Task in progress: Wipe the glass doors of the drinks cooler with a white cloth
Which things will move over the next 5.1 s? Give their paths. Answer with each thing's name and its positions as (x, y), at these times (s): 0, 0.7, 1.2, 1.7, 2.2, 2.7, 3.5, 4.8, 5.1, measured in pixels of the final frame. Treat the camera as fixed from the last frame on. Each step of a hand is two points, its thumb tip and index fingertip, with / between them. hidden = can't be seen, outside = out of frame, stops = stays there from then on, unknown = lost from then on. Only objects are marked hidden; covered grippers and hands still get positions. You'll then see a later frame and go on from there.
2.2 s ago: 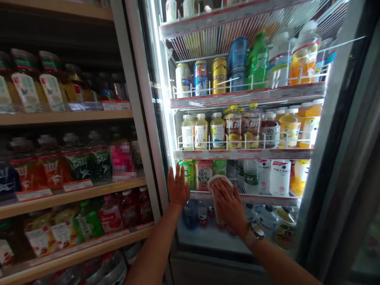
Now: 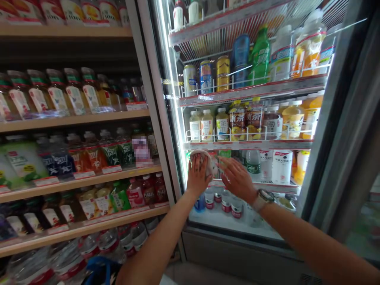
white cloth: (202, 165) (202, 157) (202, 149) (205, 160) (205, 172) (201, 157) (204, 161) (205, 155) (206, 181)
left hand: (211, 175)/(206, 157) (210, 165)/(207, 153) (210, 158)/(206, 146) (211, 169)/(210, 156) (211, 180)/(212, 169) (210, 164)/(207, 153) (212, 168)/(209, 157) (213, 165)/(210, 153) (212, 188)/(213, 178)
right hand: (222, 176)/(214, 168) (218, 161)/(213, 148) (218, 161)/(214, 148) (218, 160)/(214, 148) (217, 161)/(214, 149) (217, 171)/(217, 160) stops

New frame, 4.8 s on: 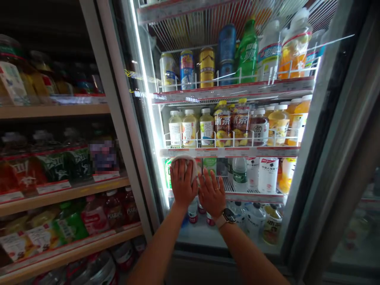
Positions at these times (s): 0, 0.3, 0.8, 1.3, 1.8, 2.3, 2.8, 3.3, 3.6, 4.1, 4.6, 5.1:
white cloth: (185, 167) (187, 197) (186, 175) (187, 180) (187, 200) (185, 173) (185, 201) (186, 186) (185, 193) (182, 185) (180, 169) (184, 201)
left hand: (194, 179)/(191, 164) (194, 206)/(196, 193) (195, 185)/(193, 171) (194, 193)/(195, 179) (193, 208)/(195, 195) (195, 184)/(191, 170) (191, 209)/(192, 196) (194, 195)/(194, 181) (190, 201)/(192, 188) (190, 195)/(189, 182) (189, 180)/(185, 166) (191, 208)/(191, 196)

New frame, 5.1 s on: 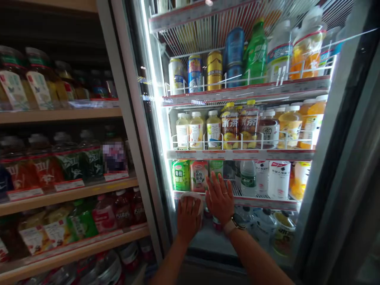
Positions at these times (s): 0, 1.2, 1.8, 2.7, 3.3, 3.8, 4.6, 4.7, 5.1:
white cloth: (191, 203) (167, 181) (158, 169) (166, 168) (189, 208) (194, 187) (203, 161) (212, 171) (212, 203)
left hand: (198, 210)/(198, 198) (178, 187)/(169, 176) (171, 176)/(159, 164) (179, 178)/(172, 164) (195, 213)/(199, 201) (203, 196)/(202, 183) (214, 174)/(213, 158) (220, 183)/(221, 168) (220, 211)/(225, 199)
right hand: (207, 191)/(206, 177) (207, 191)/(206, 178) (207, 191)/(206, 178) (208, 191)/(206, 178) (207, 190)/(205, 177) (208, 192)/(204, 178) (230, 185)/(227, 169) stops

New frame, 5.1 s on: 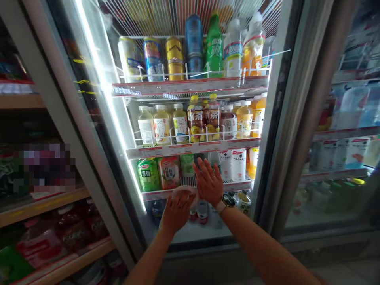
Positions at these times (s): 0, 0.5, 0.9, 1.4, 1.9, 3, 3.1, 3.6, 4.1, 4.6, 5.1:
white cloth: (182, 199) (180, 170) (180, 186) (183, 187) (181, 175) (211, 155) (212, 166) (206, 184) (227, 161) (228, 178) (233, 176)
left hand: (190, 204)/(194, 192) (190, 182)/(190, 168) (188, 196)/(191, 182) (193, 196)/(193, 183) (187, 187)/(189, 173) (218, 168)/(223, 152) (218, 177)/(223, 163) (210, 193)/(218, 181) (231, 173)/(241, 159) (231, 186)/(241, 176) (236, 186)/(248, 175)
right hand: (198, 178)/(193, 164) (198, 179)/(193, 165) (197, 179)/(192, 165) (197, 179)/(192, 165) (199, 179)/(192, 165) (223, 178)/(221, 163) (224, 178)/(222, 163) (225, 178)/(223, 163) (252, 167)/(258, 152) stops

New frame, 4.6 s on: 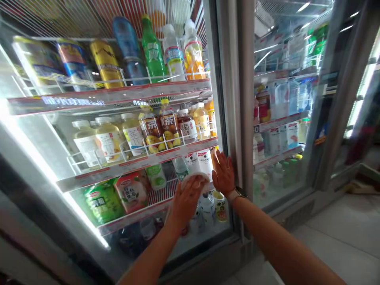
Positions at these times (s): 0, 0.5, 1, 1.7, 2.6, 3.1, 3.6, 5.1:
white cloth: (192, 186) (198, 181) (149, 178) (108, 196) (107, 195) (113, 205) (116, 211) (25, 224)
left hand: (197, 193)/(205, 180) (202, 191)/(211, 178) (155, 191)/(163, 175) (117, 205)/(117, 186) (123, 203)/(117, 185) (125, 215)/(121, 196) (128, 222)/(125, 205) (67, 222)/(29, 215)
right hand: (213, 170)/(213, 155) (214, 171)/(214, 156) (212, 172)/(212, 157) (127, 191)/(114, 172) (127, 191)/(116, 172) (126, 192)/(114, 173) (126, 192)/(115, 173) (101, 214)/(82, 197)

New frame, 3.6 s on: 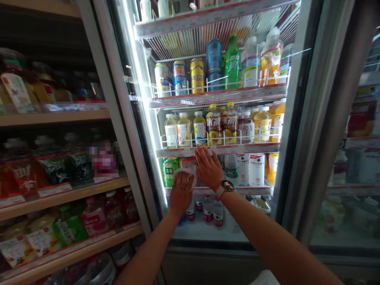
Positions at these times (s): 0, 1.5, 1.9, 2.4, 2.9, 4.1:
white cloth: (185, 177) (148, 166) (157, 198) (168, 141) (168, 176) (202, 165)
left hand: (190, 188)/(192, 175) (161, 173)/(151, 161) (167, 200)/(159, 190) (177, 152)/(175, 137) (175, 185)/(175, 172) (205, 175)/(209, 160)
right hand: (196, 166)/(194, 150) (178, 175)/(175, 160) (179, 175)/(175, 160) (180, 177)/(176, 162) (215, 169)/(210, 155) (216, 168)/(214, 153)

